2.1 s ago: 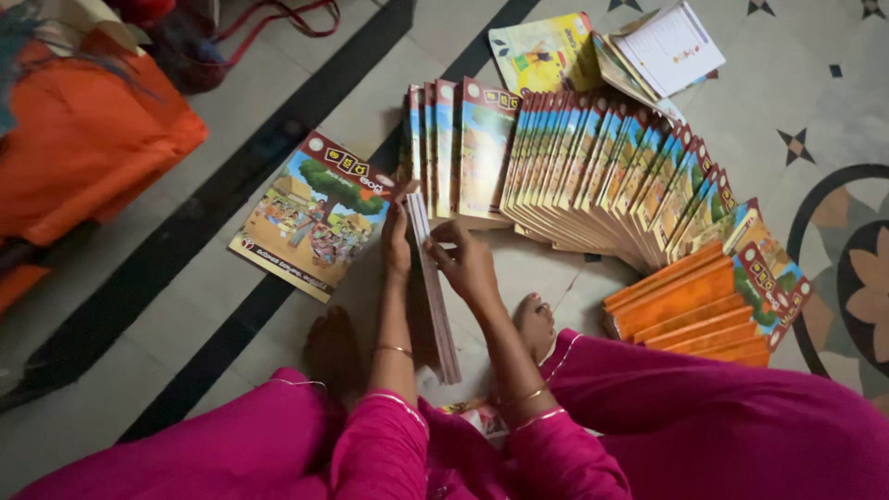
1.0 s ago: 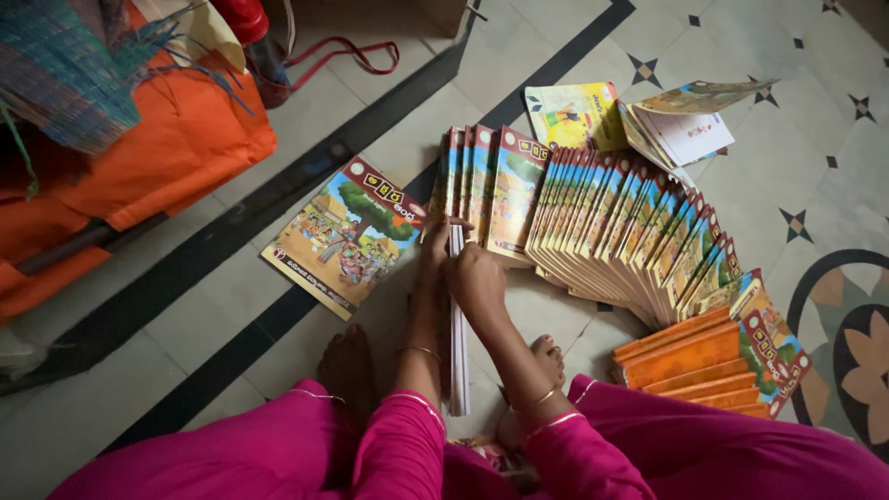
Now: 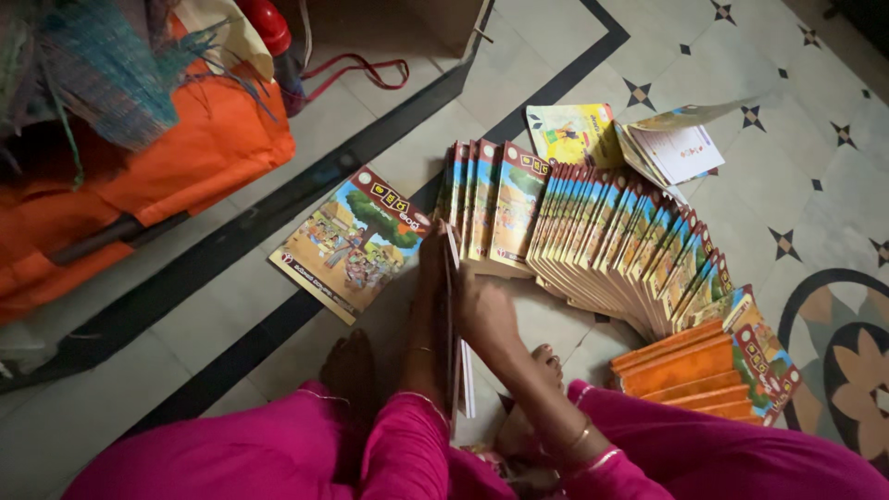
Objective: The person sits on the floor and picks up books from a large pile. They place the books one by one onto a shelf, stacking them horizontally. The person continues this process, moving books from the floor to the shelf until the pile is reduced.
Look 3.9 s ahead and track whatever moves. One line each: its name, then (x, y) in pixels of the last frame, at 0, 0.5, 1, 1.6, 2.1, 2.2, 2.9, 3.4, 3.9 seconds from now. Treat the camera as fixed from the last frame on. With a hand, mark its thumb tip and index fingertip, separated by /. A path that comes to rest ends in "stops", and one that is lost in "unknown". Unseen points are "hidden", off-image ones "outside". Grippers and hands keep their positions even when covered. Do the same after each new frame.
textbook with tree cover: (451, 326) (687, 142) (400, 203) (364, 232) stops
left hand: (439, 219)/(451, 230) (444, 215)/(453, 230) (471, 250)/(472, 240) (466, 238)/(461, 240) (438, 307)/(442, 294) (445, 311)/(449, 299) (443, 315)/(443, 299) (441, 321)/(438, 303) (452, 248)/(448, 222)
right hand: (460, 288)/(464, 270) (773, 116)/(791, 94) (445, 175)/(434, 177) (460, 343)/(463, 311) (439, 329)/(456, 296) (454, 309)/(449, 295) (440, 306)/(424, 313) (440, 300)/(424, 302) (459, 282)/(432, 293)

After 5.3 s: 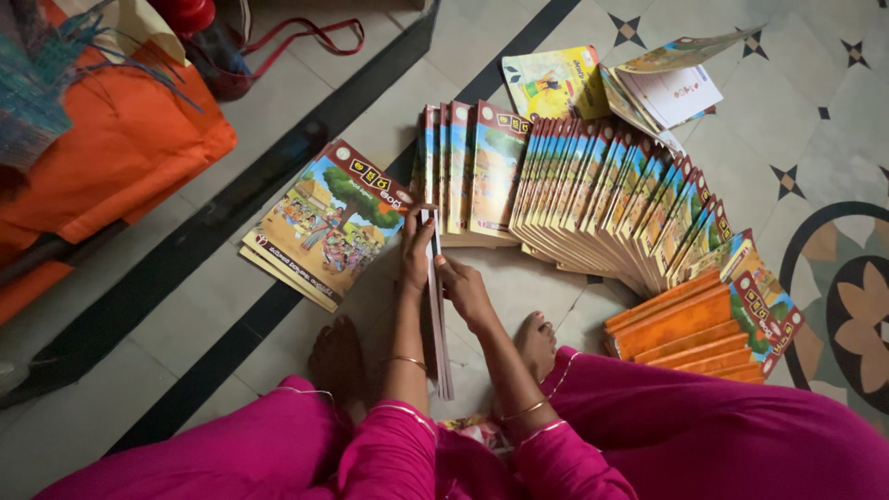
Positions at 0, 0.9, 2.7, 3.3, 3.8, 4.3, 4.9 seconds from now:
bundle of illustrated textbooks: (436, 306) (438, 307) hidden (394, 259) (414, 253) (417, 259) (225, 131)
left hand: (429, 225)/(432, 209) (427, 223)/(432, 210) (404, 250)/(385, 217) (406, 254)/(403, 221) (429, 259)/(438, 218) (418, 248)/(423, 204) (267, 147)/(202, 105)
right hand: (439, 257)/(427, 269) (437, 261)/(432, 260) outside outside outside unknown

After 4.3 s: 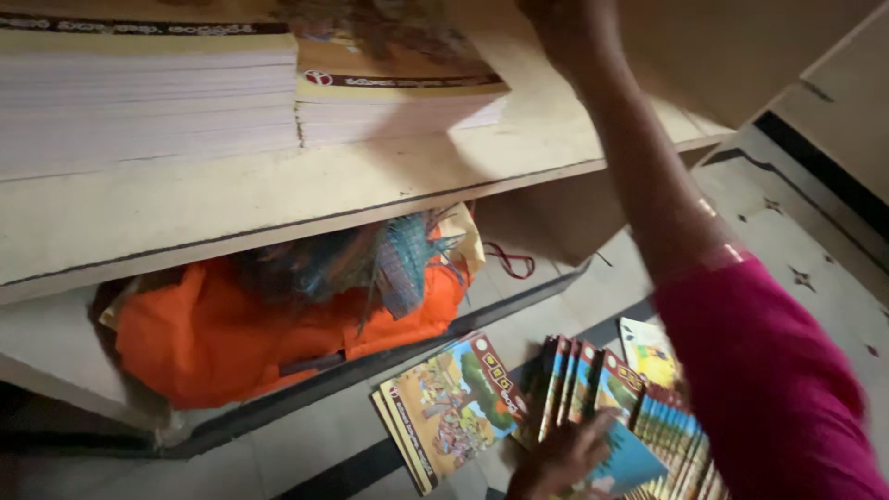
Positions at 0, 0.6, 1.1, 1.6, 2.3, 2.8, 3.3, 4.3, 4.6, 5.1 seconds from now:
bundle of illustrated textbooks: (621, 461) (662, 367) outside (681, 104) outside outside outside outside stops
left hand: (605, 448)/(611, 410) (616, 360)/(588, 322) outside outside (162, 41)/outside (148, 30)/outside (140, 33)/outside (215, 75)/(214, 17) (458, 231)/(492, 189) outside

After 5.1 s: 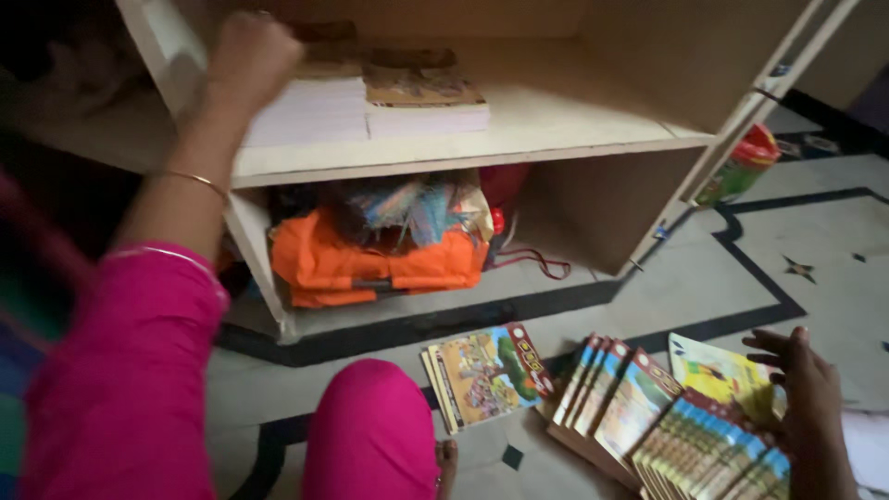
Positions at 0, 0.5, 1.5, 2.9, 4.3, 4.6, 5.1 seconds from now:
bundle of illustrated textbooks: (313, 53) (313, 53) (313, 53) (313, 53) (313, 53) (279, 48) (280, 52)
left hand: (279, 59)/(278, 61) (205, 68)/(206, 75) (219, 85)/(220, 92) (217, 87)/(222, 92) (386, 49)/(361, 54) (397, 42)/(373, 42) (396, 58)/(379, 51)
right hand: (800, 328)/(755, 334) (611, 268)/(584, 277) (383, 172)/(403, 155) (379, 169)/(408, 142) stops

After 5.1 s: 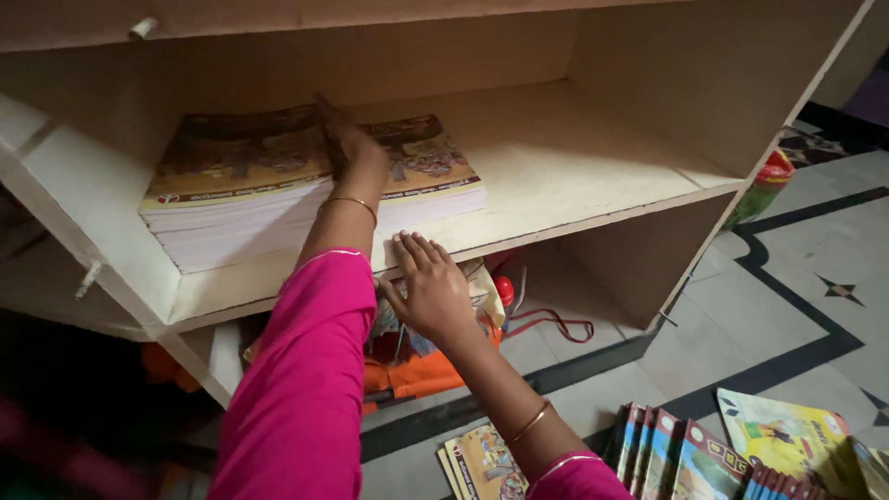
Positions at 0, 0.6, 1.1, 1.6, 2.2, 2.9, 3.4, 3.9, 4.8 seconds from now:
few textbooks with tree covers: (708, 467) (708, 467) (708, 467) (708, 467) (708, 467) (718, 467) (705, 376) (621, 235) (252, 148)
left hand: (380, 135)/(360, 129) (320, 192)/(319, 176) (308, 185)/(309, 180) (394, 200)/(407, 157) (684, 492)/(674, 467) outside/(666, 492) (642, 369)/(645, 364) (530, 228)/(536, 226) (266, 201)/(265, 193)
right hand: (376, 281)/(401, 235) (376, 293)/(398, 245) (548, 395)/(543, 368) (737, 451)/(727, 437) outside outside (723, 469)/(713, 460) (689, 334)/(686, 295) (359, 143)/(353, 138)

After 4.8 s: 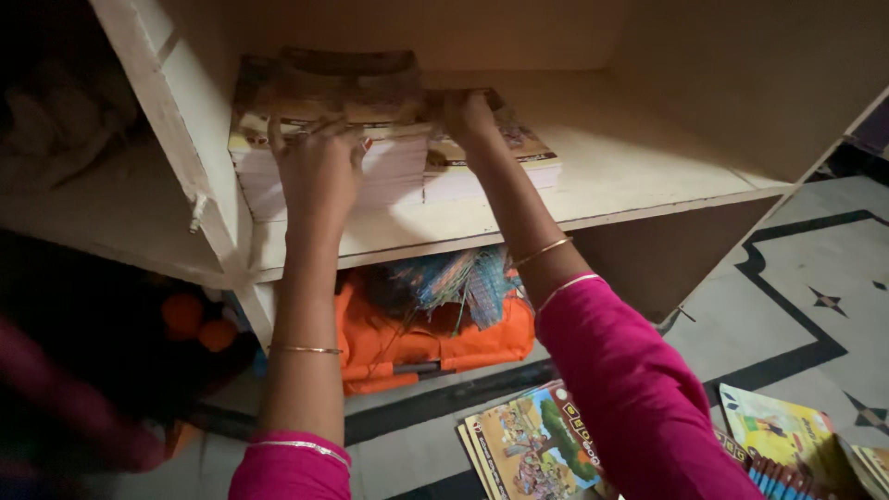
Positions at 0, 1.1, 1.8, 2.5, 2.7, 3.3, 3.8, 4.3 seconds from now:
textbook with tree cover: (535, 444) (535, 444) (535, 444) (535, 444) (535, 444) (559, 423) (573, 429) (661, 389)
few textbooks with tree covers: (344, 94) (340, 104) (343, 104) (368, 122) stops
thin stack of textbooks with tree covers: hidden hidden hidden hidden hidden (544, 433) (556, 438) (639, 395)
right hand: (438, 102)/(431, 98) (428, 124)/(424, 142) (429, 126)/(430, 148) (487, 103)/(471, 115) (606, 210)/(585, 210) (580, 463)/(574, 464) (569, 462)/(577, 440) (682, 448)/(684, 433)

